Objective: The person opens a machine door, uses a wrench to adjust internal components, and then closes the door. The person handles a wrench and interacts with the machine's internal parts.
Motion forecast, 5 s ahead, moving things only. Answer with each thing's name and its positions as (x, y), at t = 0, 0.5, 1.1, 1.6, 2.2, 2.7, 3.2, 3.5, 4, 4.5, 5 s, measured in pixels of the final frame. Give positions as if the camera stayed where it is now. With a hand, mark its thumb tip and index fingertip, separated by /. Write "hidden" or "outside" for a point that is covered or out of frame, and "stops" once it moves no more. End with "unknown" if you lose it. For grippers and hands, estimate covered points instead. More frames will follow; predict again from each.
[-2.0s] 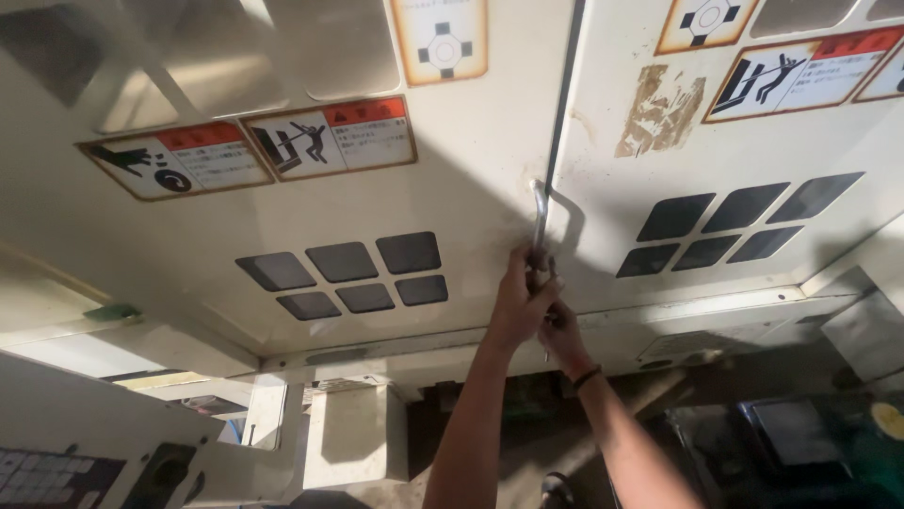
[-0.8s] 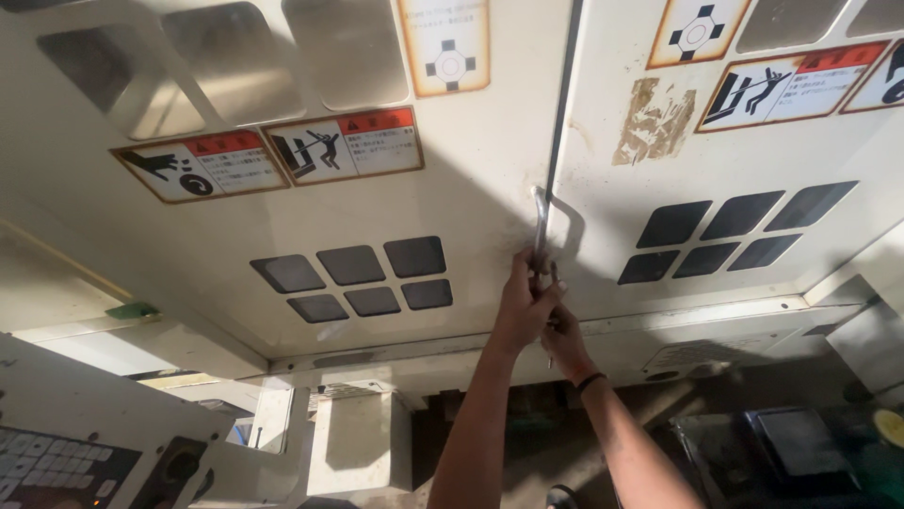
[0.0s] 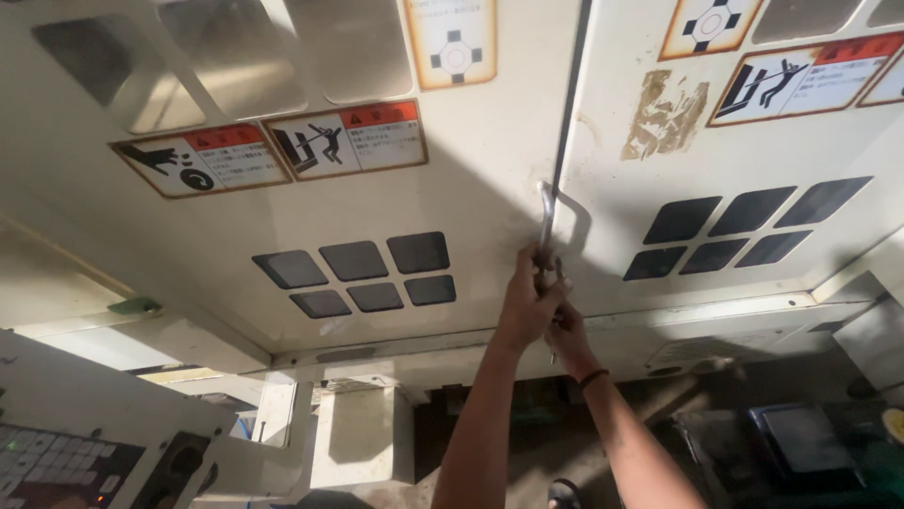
left sliding machine door: (336, 206) (336, 206) (336, 205) (332, 205) (331, 205) (329, 205) (328, 207) (326, 206) (328, 206) (323, 207) (243, 227)
right sliding machine door: (734, 157) (734, 157) (744, 159) (742, 160) (743, 159) (745, 158) (746, 162) (745, 160) (743, 159) (747, 163) (732, 177)
thin metal wrench: (554, 325) (555, 328) (556, 328) (558, 326) (557, 326) (555, 325) (557, 324) (557, 323) (557, 321) (543, 316) (579, 324)
left hand: (566, 283)/(548, 250) (567, 283)/(546, 250) (566, 282)/(545, 247) (562, 281)/(540, 245) (563, 281)/(540, 247) (562, 282)/(539, 248) (562, 279)/(542, 249) (561, 279)/(540, 248) (561, 277)/(541, 247) (549, 286)/(533, 254) (465, 287)/(448, 271)
right hand: (542, 314)/(536, 299) (543, 318)/(537, 298) (542, 313)/(541, 297) (541, 314)/(540, 298) (542, 315)/(540, 299) (540, 313)/(541, 306) (538, 317)/(536, 306) (539, 316)/(537, 299) (538, 312)/(536, 292) (537, 320)/(541, 315) (576, 322)/(579, 313)

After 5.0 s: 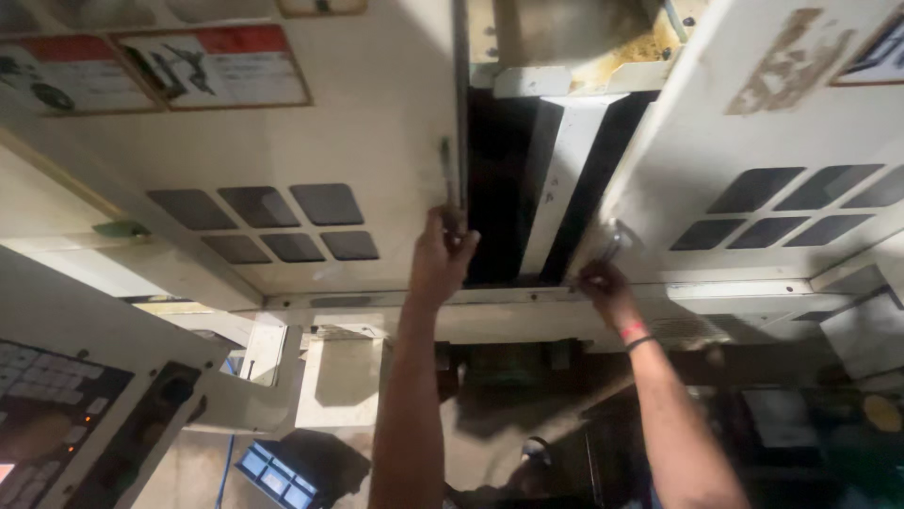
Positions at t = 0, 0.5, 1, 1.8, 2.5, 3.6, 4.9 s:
left sliding machine door: (240, 148) (185, 156) (109, 164) (65, 166) (44, 188) (72, 214) (64, 217)
right sliding machine door: (777, 134) (789, 178) (749, 213) hidden hidden hidden hidden
thin metal wrench: (582, 283) (656, 297) (691, 297) (443, 370) hidden (424, 145) (410, 141)
small shiny metal cylinder: hidden hidden hidden (313, 122) (313, 122) (368, 99) hidden
left hand: (474, 232)/(458, 214) (354, 237)/(329, 226) (261, 239)/(235, 236) (229, 239)/(216, 254) (270, 238)/(250, 257) (263, 241)/(242, 256) (276, 245)/(254, 260)
right hand: (580, 281)/(583, 272) (645, 287)/(656, 273) (691, 267)/(703, 253) (442, 352)/(438, 340) (412, 164)/(409, 157) (441, 123)/(427, 126) (403, 130)/(404, 124)

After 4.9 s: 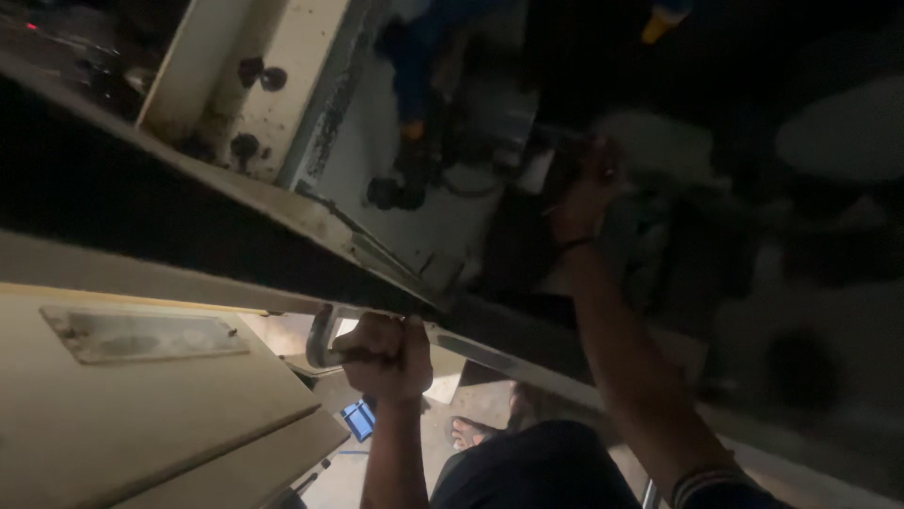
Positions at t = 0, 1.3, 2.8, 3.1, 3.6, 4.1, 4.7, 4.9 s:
left sliding machine door: (191, 247) (273, 192) hidden hidden hidden hidden hidden hidden
thin metal wrench: (600, 167) (626, 178) hidden hidden hidden hidden outside outside
left hand: (410, 317)/(383, 341) (429, 331)/(413, 353) (590, 368)/(578, 365) (642, 405)/(631, 400) outside outside outside outside
right hand: (598, 151)/(603, 140) (607, 166)/(619, 152) outside outside outside outside outside outside

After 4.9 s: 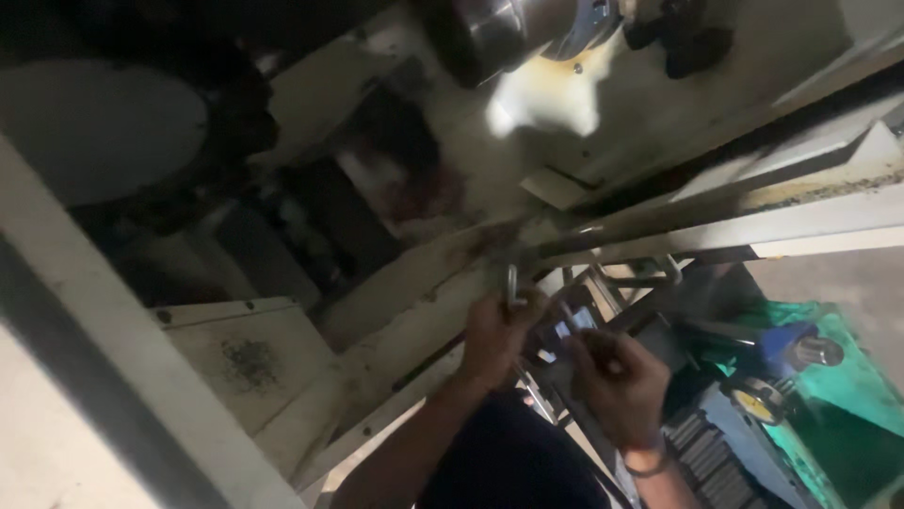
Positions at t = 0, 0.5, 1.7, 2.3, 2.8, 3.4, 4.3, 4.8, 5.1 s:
right sliding machine door: (756, 219) (756, 219) (742, 195) (755, 204) (759, 213) (741, 190) (755, 93) (768, 126) (771, 137)
thin metal wrench: (572, 325) (579, 255) hidden (758, 293) (767, 300) (747, 295) hidden hidden hidden
small shiny metal cylinder: (511, 283) (491, 239) (398, 130) (417, 116) (410, 127) (418, 77) (444, 17) (430, 3) (413, 39)
small shiny metal cylinder: (614, 368) (639, 299) (738, 274) (728, 284) (728, 295) (693, 267) (654, 209) (651, 228) (653, 230)
left hand: (541, 296)/(539, 290) (530, 242)/(527, 228) (429, 93)/(435, 94) (451, 76)/(441, 75) (439, 82)/(433, 79) (435, 68)/(425, 51) (477, 9)/outside outside (448, 24)/(440, 21)
right hand: (574, 351)/(582, 339) (613, 285)/(629, 269) (716, 245)/(727, 239) (714, 249)/(719, 247) (715, 264)/(717, 260) (695, 218)/(703, 234) (660, 164)/(669, 167) (661, 187)/(665, 184) (659, 192)/(671, 194)

